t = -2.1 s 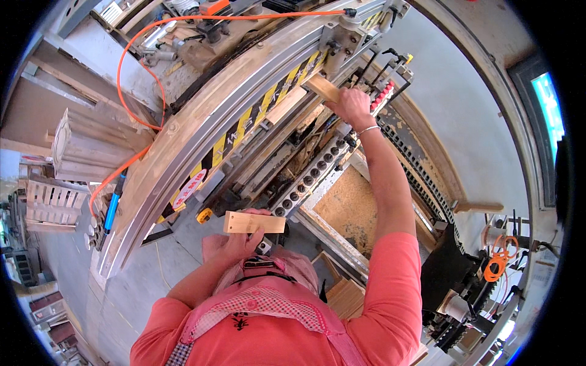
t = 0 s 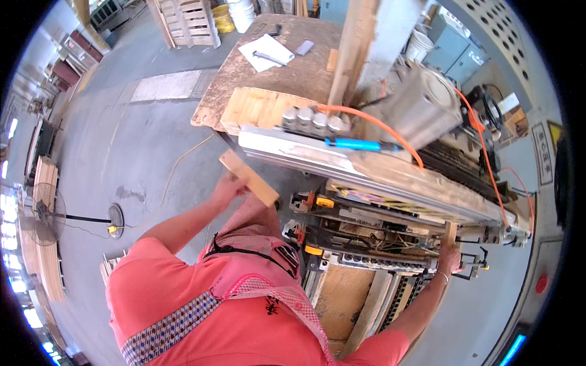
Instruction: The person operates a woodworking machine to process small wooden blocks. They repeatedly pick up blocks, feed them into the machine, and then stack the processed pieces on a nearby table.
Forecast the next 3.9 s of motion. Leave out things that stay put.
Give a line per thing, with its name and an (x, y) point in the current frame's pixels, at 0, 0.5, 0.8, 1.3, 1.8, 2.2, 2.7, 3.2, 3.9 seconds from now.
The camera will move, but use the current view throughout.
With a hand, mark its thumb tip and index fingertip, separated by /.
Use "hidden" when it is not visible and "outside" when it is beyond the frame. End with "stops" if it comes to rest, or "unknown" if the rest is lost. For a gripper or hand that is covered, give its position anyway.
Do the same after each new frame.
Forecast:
small wooden block: (249, 178) (223, 104) (231, 107) (233, 104) (233, 104) hidden hidden hidden hidden
left hand: (244, 178)/(244, 173) (228, 108)/(228, 107) (236, 111)/(236, 111) (238, 112)/(237, 114) (249, 161)/(255, 155) (336, 254)/(347, 246) stops
right hand: (442, 240)/(452, 248) (406, 293)/(412, 295) (376, 321)/(381, 323) (356, 329)/(356, 336) (386, 303)/(396, 303) (440, 250)/(450, 252) (437, 243)/(444, 247) stops

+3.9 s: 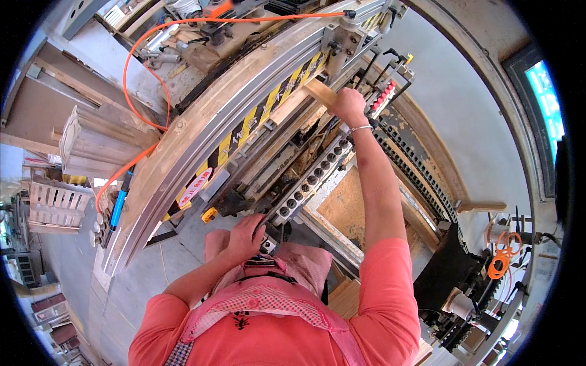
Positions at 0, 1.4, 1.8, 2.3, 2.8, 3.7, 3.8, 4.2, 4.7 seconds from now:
small wooden block: (324, 94) (324, 96) (327, 95) (336, 99) stops
small wooden block: hidden hidden hidden outside outside (322, 361) (324, 364) (333, 347) (361, 263)
left hand: (263, 228)/(262, 215) (262, 229)/(261, 217) (264, 222)/(264, 207) (265, 214)/(270, 196) (264, 209)/(268, 191) (265, 211)/(269, 194) (265, 217)/(268, 198) (276, 309)/(278, 314) outside
right hand: (332, 111)/(341, 103) (331, 109)/(337, 104) (323, 108)/(339, 94) (301, 300)/(310, 299) (299, 347)/(308, 350) (313, 358)/(321, 363) (312, 358)/(320, 364) (334, 342)/(347, 347) (363, 268)/(378, 262)

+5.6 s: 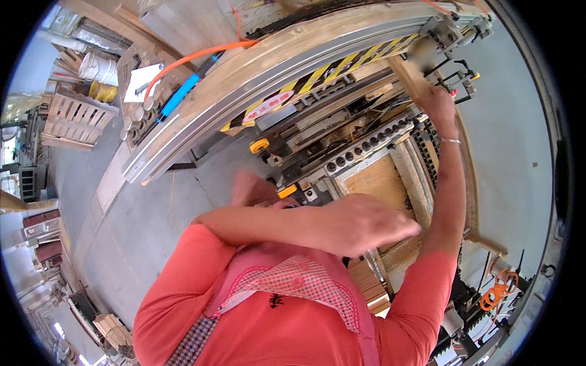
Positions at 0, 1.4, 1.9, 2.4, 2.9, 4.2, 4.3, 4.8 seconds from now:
small wooden block: (406, 79) (334, 148) (328, 164) (343, 181) (338, 178) (338, 185) stops
small wooden block: (418, 82) (400, 110) (403, 74) (405, 77) (403, 74) stops
left hand: (390, 239)/(414, 230) (344, 162)/(345, 148) (336, 180)/(338, 165) (339, 195)/(346, 174) (336, 197)/(344, 174) stops
right hand: (419, 99)/(428, 91) (401, 139)/(408, 127) (403, 96)/(411, 89) (404, 93)/(417, 94) (404, 93)/(414, 91) (400, 88)/(410, 87) stops

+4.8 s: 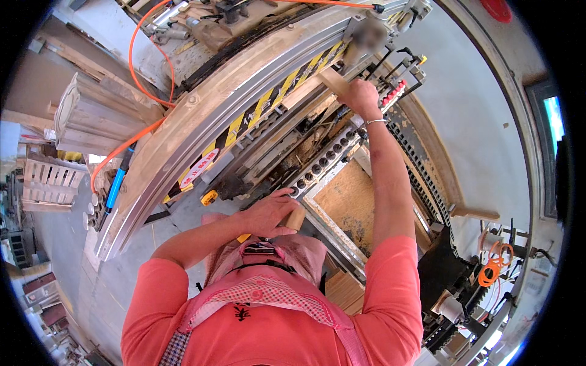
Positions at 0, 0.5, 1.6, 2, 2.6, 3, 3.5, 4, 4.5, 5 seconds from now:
small wooden block: (295, 219) (294, 216) (102, 287) (107, 240) (124, 210) (121, 213) stops
small wooden block: (337, 85) (336, 84) (349, 90) hidden hidden hidden hidden (354, 97) (345, 85) (360, 81)
left hand: (293, 233)/(297, 210) (291, 233)/(298, 212) (168, 260)/(170, 244) (129, 230)/(130, 227) (147, 203)/(146, 199) (146, 209)/(143, 203) (142, 218)/(140, 216) (201, 229)/(201, 221) (273, 215)/(280, 195) (286, 213)/(288, 192)
right hand: (342, 98)/(353, 94) (340, 99)/(353, 95) (358, 95)/(370, 85) (364, 176)/(374, 169) (357, 267)/(363, 261) (354, 266)/(356, 262) (351, 254)/(355, 255) (367, 146)/(376, 138) (346, 99)/(358, 96) (360, 92)/(373, 84)

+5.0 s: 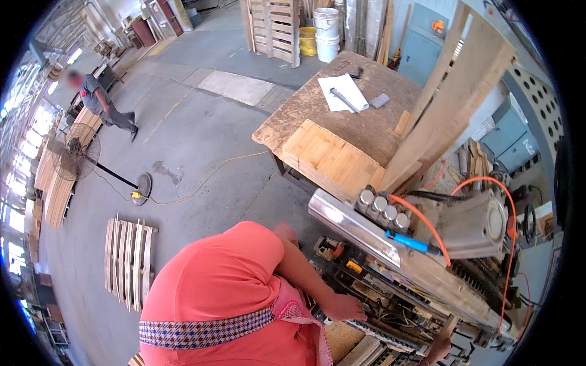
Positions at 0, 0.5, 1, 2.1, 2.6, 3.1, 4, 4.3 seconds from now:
left hand: (344, 321)/(362, 318) (344, 318)/(359, 318) (345, 310)/(361, 309) (347, 311)/(363, 309) (349, 313)/(366, 311) (348, 309)/(364, 309) (358, 309)/(375, 311) (360, 309)/(376, 311)
right hand: (438, 334)/(445, 339) (432, 339)/(436, 345) (434, 333)/(438, 337) (436, 331)/(441, 334) (437, 333)/(440, 334) (437, 333)/(442, 333) (207, 345)/(208, 349) (177, 343)/(177, 347)

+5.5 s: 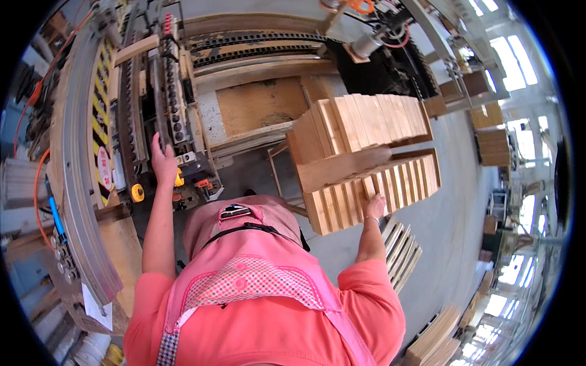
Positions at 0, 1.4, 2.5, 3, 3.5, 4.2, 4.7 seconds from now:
small wooden block: (136, 49) (136, 49) (174, 142) (182, 150) stops
small wooden block: (369, 189) (134, 51) (152, 71) (135, 54) (135, 53) (132, 55) (131, 55)
left hand: (167, 146)/(158, 133) (180, 157)/(168, 144) (179, 132)/(170, 130) (194, 148)/(180, 136) stops
right hand: (372, 201)/(375, 199) (147, 54)/(152, 47) (181, 73)/(177, 62) (152, 59)/(153, 48) (150, 58)/(153, 46) (142, 61)/(148, 49) (141, 61)/(146, 49)

